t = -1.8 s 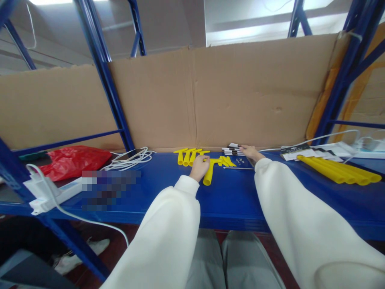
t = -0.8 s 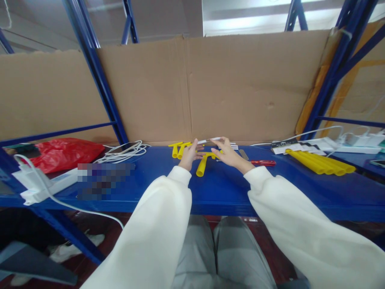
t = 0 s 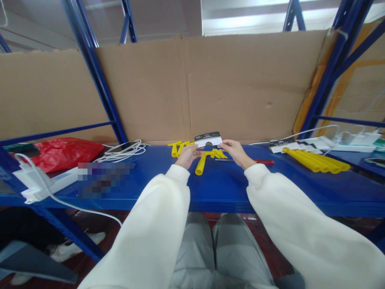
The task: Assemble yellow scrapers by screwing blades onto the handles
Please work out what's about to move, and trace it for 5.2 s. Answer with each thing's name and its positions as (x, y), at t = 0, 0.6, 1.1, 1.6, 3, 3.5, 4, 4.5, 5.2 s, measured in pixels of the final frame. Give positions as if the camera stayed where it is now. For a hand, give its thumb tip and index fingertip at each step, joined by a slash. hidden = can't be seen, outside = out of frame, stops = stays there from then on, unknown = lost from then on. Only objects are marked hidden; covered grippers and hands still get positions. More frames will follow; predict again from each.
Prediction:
black and white card sleeve: (208, 140) (215, 138) (218, 134) (216, 139) (205, 146) (205, 144) (204, 144) (210, 141) (211, 141)
assembled yellow scraper: (202, 163) (202, 162) (197, 152) (187, 147) (207, 153) (213, 157) (212, 160) (215, 156) (216, 155)
left hand: (199, 145)/(201, 144) (205, 162)/(201, 158) (201, 152)/(201, 151) (185, 143)/(186, 141) (199, 145)/(199, 139) (202, 148)/(199, 143) (201, 147)/(198, 143) (189, 137)/(192, 141) (210, 153)/(213, 144)
right hand: (217, 143)/(219, 143) (223, 139)/(224, 143) (226, 135)/(227, 141) (224, 137)/(228, 143) (213, 145)/(218, 149) (213, 146)/(215, 148) (207, 156)/(211, 148) (211, 151)/(214, 144) (212, 151)/(214, 145)

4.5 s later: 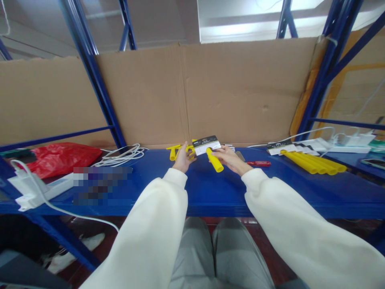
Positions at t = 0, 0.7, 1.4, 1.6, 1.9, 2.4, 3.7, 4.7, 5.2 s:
black and white card sleeve: (206, 145) (208, 145) (202, 146) (202, 146) (205, 149) (207, 149) (207, 150) (215, 143) (271, 133)
assembled yellow scraper: (213, 159) (214, 158) (210, 162) (210, 163) (210, 165) (219, 164) (220, 167) (225, 165) (278, 153)
left hand: (187, 141)/(190, 145) (209, 156)/(211, 147) (203, 153)/(200, 142) (203, 153)/(200, 142) (204, 154)/(202, 142) (208, 155)/(207, 144) (203, 148)/(206, 146) (198, 144)/(193, 141) (199, 146)/(199, 145)
right hand: (209, 154)/(212, 147) (210, 154)/(212, 148) (208, 160)/(214, 145) (208, 161)/(212, 146) (208, 159)/(209, 149) (212, 161)/(211, 144) (212, 164)/(207, 154) (215, 160)/(210, 151) (266, 145)/(263, 137)

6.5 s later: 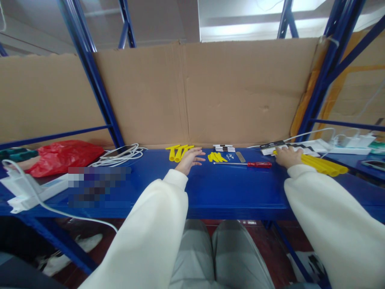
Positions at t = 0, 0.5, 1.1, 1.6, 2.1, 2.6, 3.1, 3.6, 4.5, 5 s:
red-handled screwdriver: (246, 165) (246, 165) (247, 165) (240, 165) (232, 166) (230, 170) stops
yellow scraper handle: (192, 151) (192, 151) (193, 153) (196, 154) (200, 156) (199, 156) (198, 157) (197, 157) (197, 151) (185, 135)
left hand: (202, 150)/(203, 148) (195, 161)/(197, 155) (198, 164)/(199, 157) (197, 163)/(199, 160) (202, 159)/(200, 162) (198, 160)/(200, 158) (195, 160)/(194, 154) (192, 161)/(195, 153) (195, 158)/(192, 150) (188, 146)/(179, 136)
right hand: (276, 153)/(275, 150) (246, 145)/(244, 147) (250, 162)/(253, 165) (243, 163)/(244, 167) (236, 165)/(234, 167) (232, 171)/(233, 171) (232, 165)/(233, 167) (232, 170)/(232, 170) (245, 156)/(242, 158) (238, 161)/(241, 158)

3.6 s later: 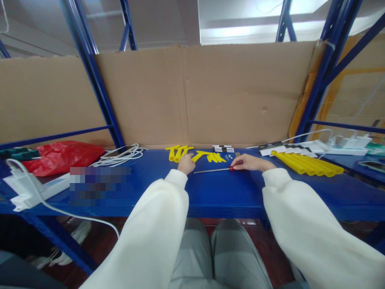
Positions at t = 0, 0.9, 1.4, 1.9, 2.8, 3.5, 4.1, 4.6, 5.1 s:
yellow scraper handle: (197, 157) (197, 151) (185, 135) (187, 137) (194, 145) (194, 145) (195, 146) (200, 152) (201, 158)
metal scraper blade: (238, 154) (238, 154) (238, 154) (237, 157) (237, 157) (237, 157) (237, 156) (237, 148) (217, 149)
left hand: (191, 161)/(195, 153) (195, 158)/(192, 150) (188, 147)/(179, 136) (190, 152)/(181, 137) (193, 153)/(190, 144) (193, 154)/(192, 145) (194, 153)/(192, 146) (198, 159)/(197, 155) (200, 163)/(198, 160)
right hand: (231, 170)/(231, 170) (244, 157)/(241, 158) (237, 161)/(240, 158) (238, 161)/(241, 158) unknown

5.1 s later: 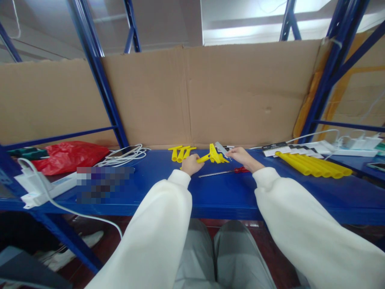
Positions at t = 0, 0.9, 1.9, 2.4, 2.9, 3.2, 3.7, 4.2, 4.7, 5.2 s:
yellow scraper handle: (204, 158) (206, 158) (202, 163) (200, 163) (202, 163) (198, 164) stops
metal scraper blade: (221, 149) (219, 150) (217, 154) (216, 154) (217, 153) (212, 155) (207, 156) (209, 157) stops
left hand: (202, 163)/(200, 161) (206, 162)/(204, 162) (208, 163)/(214, 155) (208, 163)/(216, 155) (210, 162)/(217, 155) (205, 161)/(211, 154) (202, 162)/(207, 155) (204, 164)/(209, 157) stops
right hand: (224, 155)/(225, 157) (221, 156)/(224, 160) (217, 159)/(220, 163) (215, 159)/(220, 163) (216, 158)/(221, 162) (222, 154)/(224, 159) (231, 157)/(230, 159) (223, 158)/(226, 159) (221, 160)/(225, 160) (226, 156)/(225, 157)

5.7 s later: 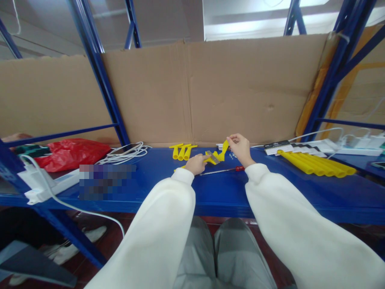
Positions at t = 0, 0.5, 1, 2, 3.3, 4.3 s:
small yellow clamp plate: (225, 148) (218, 149) (213, 154) (215, 157) (217, 160) (218, 162)
left hand: (205, 162)/(211, 156) (206, 163)/(208, 150) (207, 164)/(209, 150) (208, 162)/(213, 155) (211, 164)/(214, 158) (212, 166)/(217, 162)
right hand: (227, 138)/(227, 139) (218, 150)/(221, 143) (215, 154)/(214, 149) (218, 153)/(217, 154) (234, 159)/(231, 160) (220, 155)/(219, 157)

